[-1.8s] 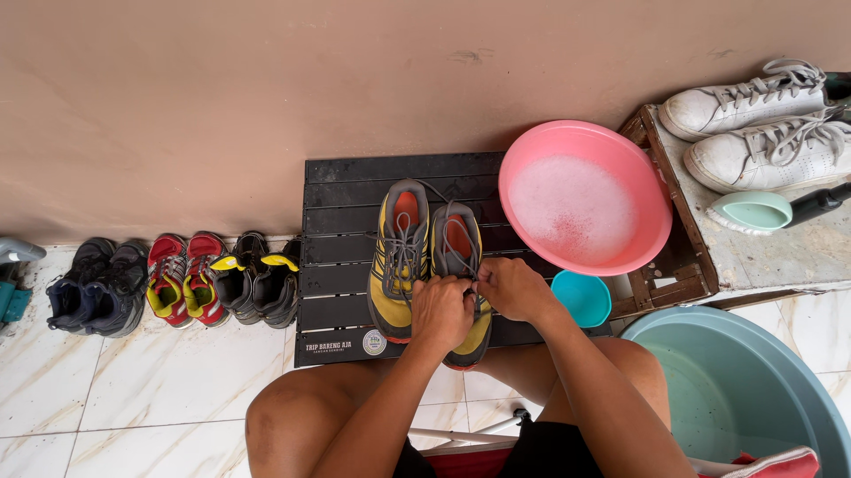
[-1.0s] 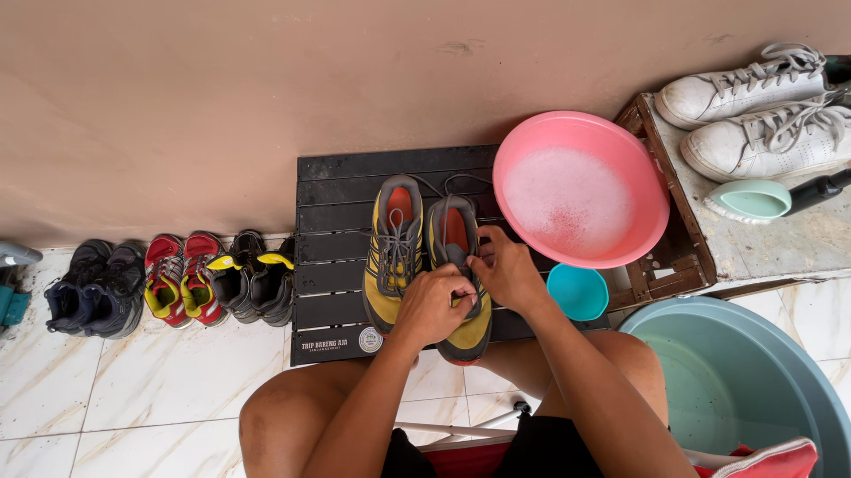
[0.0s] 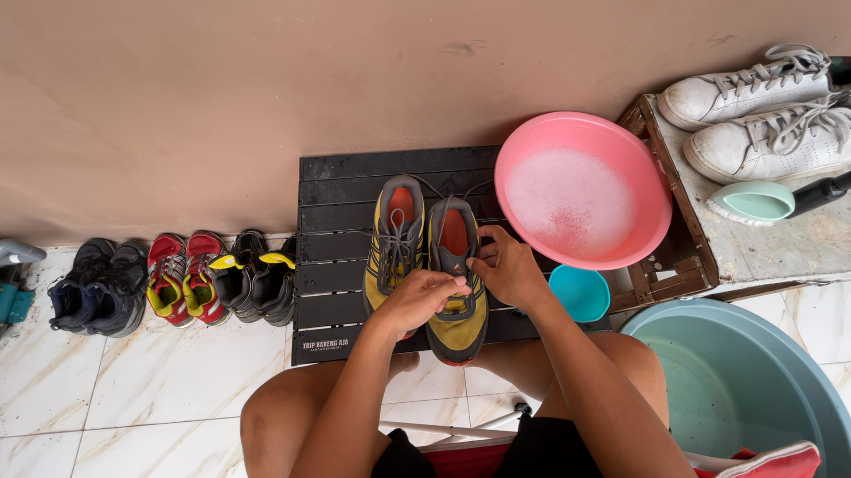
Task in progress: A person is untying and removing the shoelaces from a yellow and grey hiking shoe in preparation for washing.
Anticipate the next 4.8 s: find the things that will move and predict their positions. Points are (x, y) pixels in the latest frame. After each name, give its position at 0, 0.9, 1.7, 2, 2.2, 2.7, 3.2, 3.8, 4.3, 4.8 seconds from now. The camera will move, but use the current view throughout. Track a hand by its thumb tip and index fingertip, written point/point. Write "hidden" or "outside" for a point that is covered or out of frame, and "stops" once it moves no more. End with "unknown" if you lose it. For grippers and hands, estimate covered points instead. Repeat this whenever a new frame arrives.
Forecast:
left hand: (461, 280)/(467, 294) (460, 279)/(447, 300) (445, 272)/(446, 294) (440, 277)/(443, 248) stops
right hand: (470, 264)/(474, 236) (471, 264)/(475, 235) (468, 286)/(479, 277) (487, 316)/(486, 309) (479, 304)/(484, 292) (473, 295)/(479, 303) (482, 324)/(491, 328) (477, 312)/(484, 312) (480, 329)/(484, 328) (486, 349)/(487, 343)

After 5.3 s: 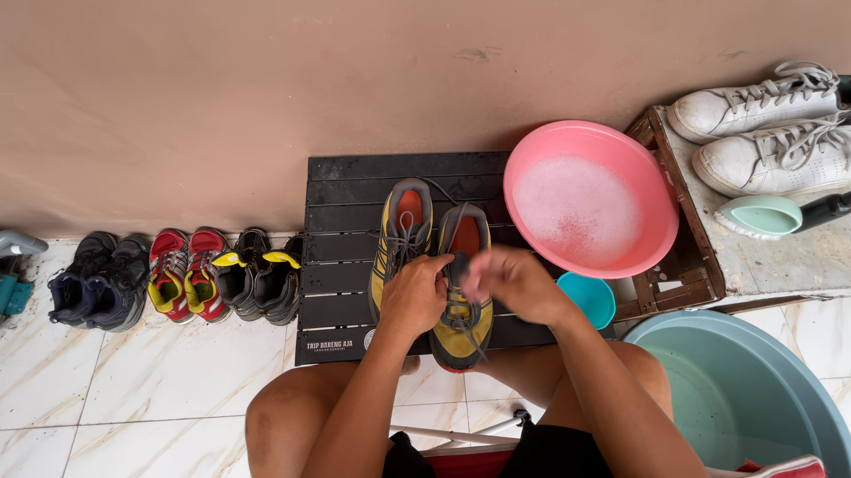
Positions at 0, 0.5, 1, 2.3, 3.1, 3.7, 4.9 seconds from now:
dark grey shoelace: (464, 313) (463, 299) (472, 294) (470, 294) (468, 302) (464, 304) (455, 294)
left hand: (440, 279)/(449, 255) (449, 286)/(445, 275) (453, 300)/(460, 286) (453, 299)/(457, 288) (456, 300)/(456, 295) (460, 295)/(455, 292) (417, 248)/(389, 215)
right hand: (473, 284)/(464, 282) (471, 321)/(466, 300) (485, 268)/(484, 270) (484, 296)/(487, 296) (472, 252)/(471, 253) (475, 252)/(475, 255) (473, 264)/(475, 255)

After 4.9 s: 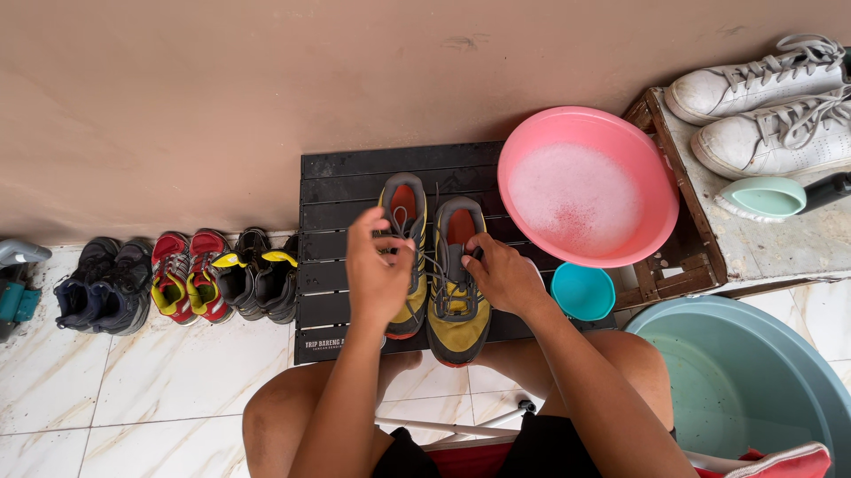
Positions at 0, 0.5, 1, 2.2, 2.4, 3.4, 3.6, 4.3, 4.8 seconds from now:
dark grey shoelace: (448, 288) (457, 297) (452, 296) (451, 300) (451, 304) (449, 306) (452, 307) (448, 306) (454, 312)
left hand: (408, 243)/(379, 212) (444, 280)/(452, 281) (435, 269)/(433, 262) (443, 291)/(427, 272) stops
right hand: (467, 257)/(469, 248) (470, 260)/(469, 247) (471, 263)/(474, 242) (463, 311)/(462, 306) (468, 319)/(469, 321) (454, 318)/(463, 321) (461, 327)/(474, 327) (455, 314)/(467, 317) (472, 346)/(478, 344)

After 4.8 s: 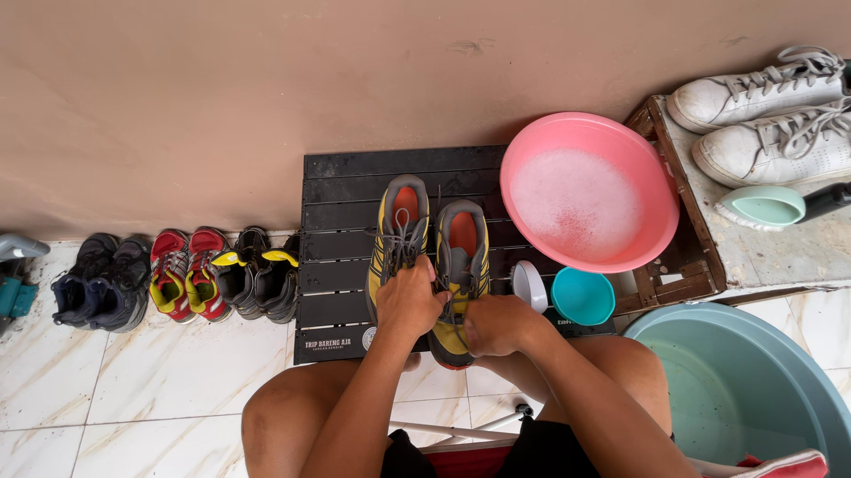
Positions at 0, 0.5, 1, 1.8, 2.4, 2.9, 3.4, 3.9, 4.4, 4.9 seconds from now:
dark grey shoelace: (455, 315) (455, 316) (453, 313) (452, 316) (451, 316) (455, 347) (483, 285) (473, 288) (471, 299) (470, 299)
left hand: (445, 294)/(429, 279) (444, 297)/(429, 282) (444, 297)/(429, 282) (442, 296)/(429, 283) (443, 295)/(429, 281) (445, 296)/(431, 283) (447, 295)/(434, 286) (456, 314)/(460, 302) (456, 304)/(456, 304) (461, 327)/(464, 323)
right hand: (472, 349)/(478, 348) (477, 357)/(479, 356) (456, 327)/(473, 328) (456, 336)/(465, 337) (454, 327)/(465, 327) (462, 375)/(463, 374) (499, 239)/(500, 236) (486, 260)/(481, 225) (477, 286)/(480, 279) (469, 277)/(476, 278)

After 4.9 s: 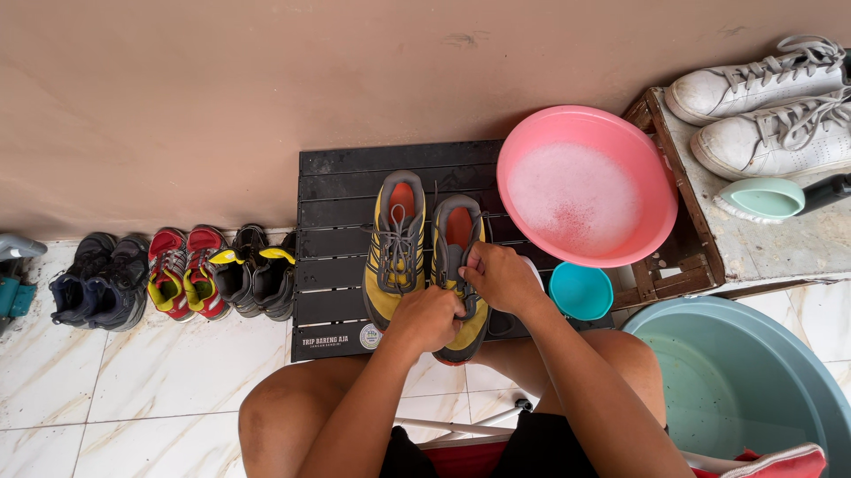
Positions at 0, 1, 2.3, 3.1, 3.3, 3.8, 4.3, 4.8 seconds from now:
left hand: (458, 323)/(460, 318) (463, 316)/(461, 320) (437, 264)/(429, 280) (440, 267)/(432, 275) (440, 268)/(432, 275) (437, 272)/(428, 261) stops
right hand: (465, 272)/(472, 274) (461, 270)/(476, 279) (474, 314)/(484, 318) (469, 295)/(481, 301) (473, 317)/(483, 320) (472, 320)/(481, 322) (473, 323)/(483, 324) (471, 314)/(481, 317)

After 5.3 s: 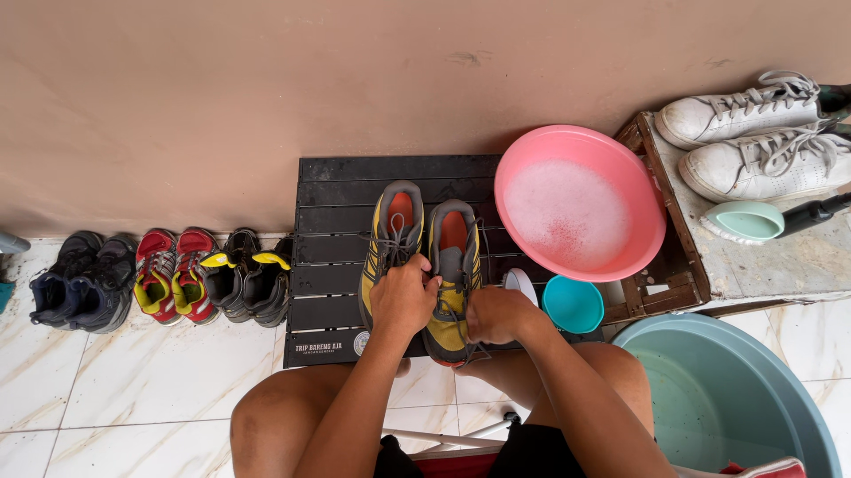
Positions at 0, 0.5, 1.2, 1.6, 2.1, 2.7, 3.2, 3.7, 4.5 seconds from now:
dark grey shoelace: (459, 317) (457, 315) (468, 279) (453, 307) (443, 310) (442, 312) (442, 314) (443, 317) (458, 370)
left hand: (436, 280)/(426, 270) (436, 282)/(426, 271) (434, 277)/(426, 275) (439, 305)/(441, 301) (437, 289)/(428, 288) stops
right hand: (465, 333)/(474, 336) (466, 312)/(480, 316) (487, 236)/(489, 218) (461, 304)/(455, 306) (446, 315)/(448, 316) (447, 330)/(451, 331) (441, 322)/(457, 323) (441, 322)/(457, 323) (440, 371)/(457, 367)

